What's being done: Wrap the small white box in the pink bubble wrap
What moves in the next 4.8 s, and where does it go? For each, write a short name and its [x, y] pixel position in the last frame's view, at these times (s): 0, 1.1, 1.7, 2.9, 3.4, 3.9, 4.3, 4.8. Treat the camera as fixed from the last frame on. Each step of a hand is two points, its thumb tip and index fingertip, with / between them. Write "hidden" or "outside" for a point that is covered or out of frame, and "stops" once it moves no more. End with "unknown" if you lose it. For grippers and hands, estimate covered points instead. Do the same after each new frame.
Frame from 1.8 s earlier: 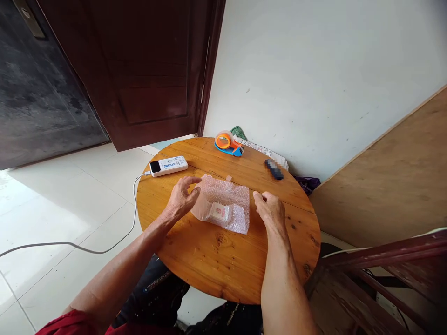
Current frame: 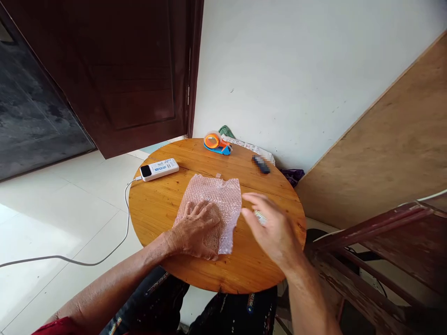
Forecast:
pink bubble wrap sheet: [210, 212] [214, 211] [208, 214] [208, 214] [211, 213] [211, 212] [215, 198] [217, 199]
small white box: [260, 218] [260, 218] [263, 214] [211, 210] [211, 210] [207, 205] stops
left hand: [215, 257]/[220, 220] [208, 238]/[217, 223] [234, 277]/[232, 239] [202, 253]/[205, 244] [189, 245]/[191, 247] [191, 229]/[194, 235] [205, 206]/[206, 197] [212, 205]/[213, 201]
right hand: [246, 209]/[239, 196] [230, 233]/[229, 232] [266, 217]/[271, 204] [215, 217]/[215, 203] [218, 219]/[217, 199] [227, 218]/[227, 202] [221, 212]/[219, 216] [222, 208]/[223, 213]

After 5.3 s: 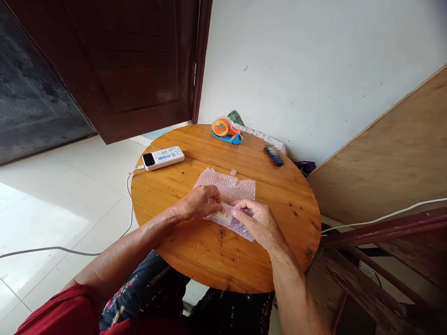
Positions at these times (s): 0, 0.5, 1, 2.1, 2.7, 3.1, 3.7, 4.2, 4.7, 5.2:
pink bubble wrap sheet: [226, 200] [228, 201] [228, 200] [226, 194] [228, 197] [234, 207] [235, 205] [234, 204] [232, 202] [229, 199]
left hand: [221, 207]/[218, 207] [218, 207]/[220, 203] [221, 202]/[224, 201] [205, 197]/[201, 199] [216, 213]/[224, 215] [222, 213]/[225, 217] [221, 214]/[226, 214] [225, 211]/[227, 210] [227, 211]/[226, 211] [229, 213]/[232, 197]
right hand: [234, 210]/[234, 214] [231, 208]/[233, 211] [243, 214]/[236, 213] [213, 214]/[215, 211] [224, 217]/[221, 194] [251, 221]/[253, 205] [244, 216]/[248, 203] [239, 209]/[243, 198] [234, 205]/[238, 195] [237, 207]/[235, 194]

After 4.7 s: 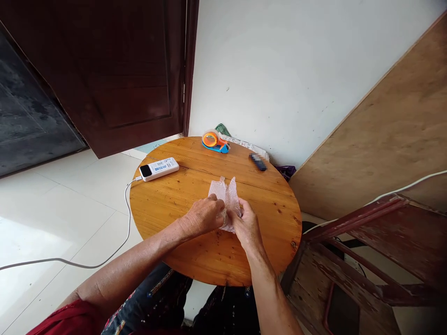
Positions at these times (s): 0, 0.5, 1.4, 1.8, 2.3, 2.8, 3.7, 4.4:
pink bubble wrap sheet: [225, 205] [222, 202] [221, 203] [220, 204] [220, 201] [223, 201] [217, 223] [216, 210]
left hand: [221, 213]/[220, 213] [223, 215]/[224, 200] [216, 217]/[222, 198] [216, 218]/[224, 215] [216, 219]/[226, 211] [215, 217]/[219, 207] [209, 221]/[218, 210] [219, 212]/[214, 186]
right hand: [227, 207]/[230, 199] [229, 208]/[227, 197] [234, 211]/[232, 193] [238, 199]/[239, 191] [221, 186]/[224, 188] [227, 193]/[225, 191] [227, 224]/[218, 221] [222, 194]/[223, 188]

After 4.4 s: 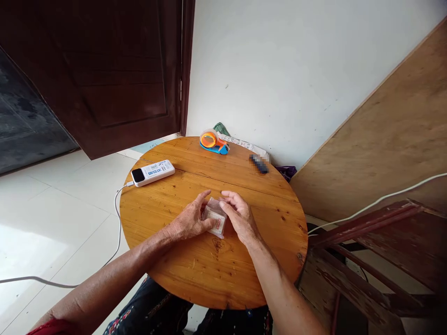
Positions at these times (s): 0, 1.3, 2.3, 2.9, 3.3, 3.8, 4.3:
left hand: [219, 221]/[214, 192] [212, 219]/[217, 198] [216, 215]/[218, 199] [206, 201]/[207, 192] [203, 200]/[202, 197] [207, 209]/[205, 209] [209, 216]/[207, 216]
right hand: [222, 201]/[223, 193] [222, 232]/[208, 219] [223, 229]/[219, 211] [235, 233]/[233, 224] [235, 233]/[232, 227] [226, 226]/[223, 222] [219, 220]/[216, 221]

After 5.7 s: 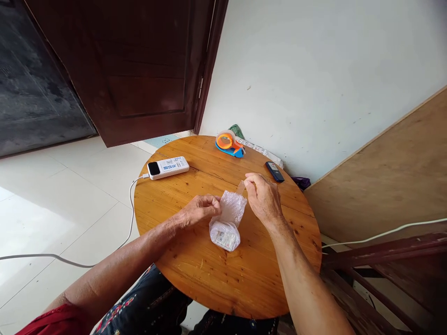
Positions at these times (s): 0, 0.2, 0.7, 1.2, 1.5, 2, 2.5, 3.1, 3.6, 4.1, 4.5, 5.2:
pink bubble wrap sheet: [227, 221] [229, 215] [227, 221] [231, 217] [231, 211] [226, 212] [223, 207] [226, 209] [215, 227] [215, 223] [218, 224] [218, 223]
small white box: [225, 238] [227, 231] [228, 230] [229, 228] [229, 228] [227, 225] [225, 224] [225, 226] [225, 226] [225, 226] [225, 226] [225, 222]
left hand: [223, 212]/[216, 213] [225, 214]/[223, 214] [224, 215]/[233, 195] [220, 199]/[226, 185] [218, 198]/[221, 183] [218, 192]/[214, 192] [202, 179]/[200, 175] [203, 222]/[217, 212] [206, 294]/[215, 299] unknown
right hand: [248, 180]/[243, 184] [249, 174]/[243, 174] [239, 192]/[244, 198] [253, 193]/[245, 202] [254, 193]/[248, 198] [250, 195]/[244, 195] [254, 195]/[249, 199] [251, 197]/[251, 194] [249, 198]/[250, 194] [249, 195]/[250, 192] [252, 197]/[252, 193] [227, 224]/[224, 204]

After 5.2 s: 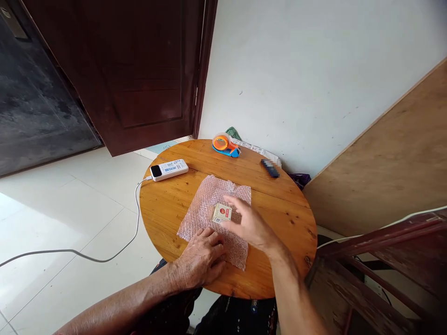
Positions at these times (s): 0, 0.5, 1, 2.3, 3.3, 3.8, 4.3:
small white box: [223, 214] [279, 220] [280, 221] [280, 221] [259, 210] [222, 214] [222, 214]
left hand: [223, 262]/[225, 258] [223, 260]/[225, 260] [224, 263]/[226, 259] [217, 243]/[225, 220] [209, 257]/[214, 244] [208, 257]/[214, 242] [203, 244]/[211, 238]
right hand: [225, 216]/[222, 199] [280, 224]/[281, 207] [233, 213]/[222, 203] [239, 207]/[232, 196] [256, 214]/[260, 199] [226, 224]/[224, 201] [229, 226]/[227, 202]

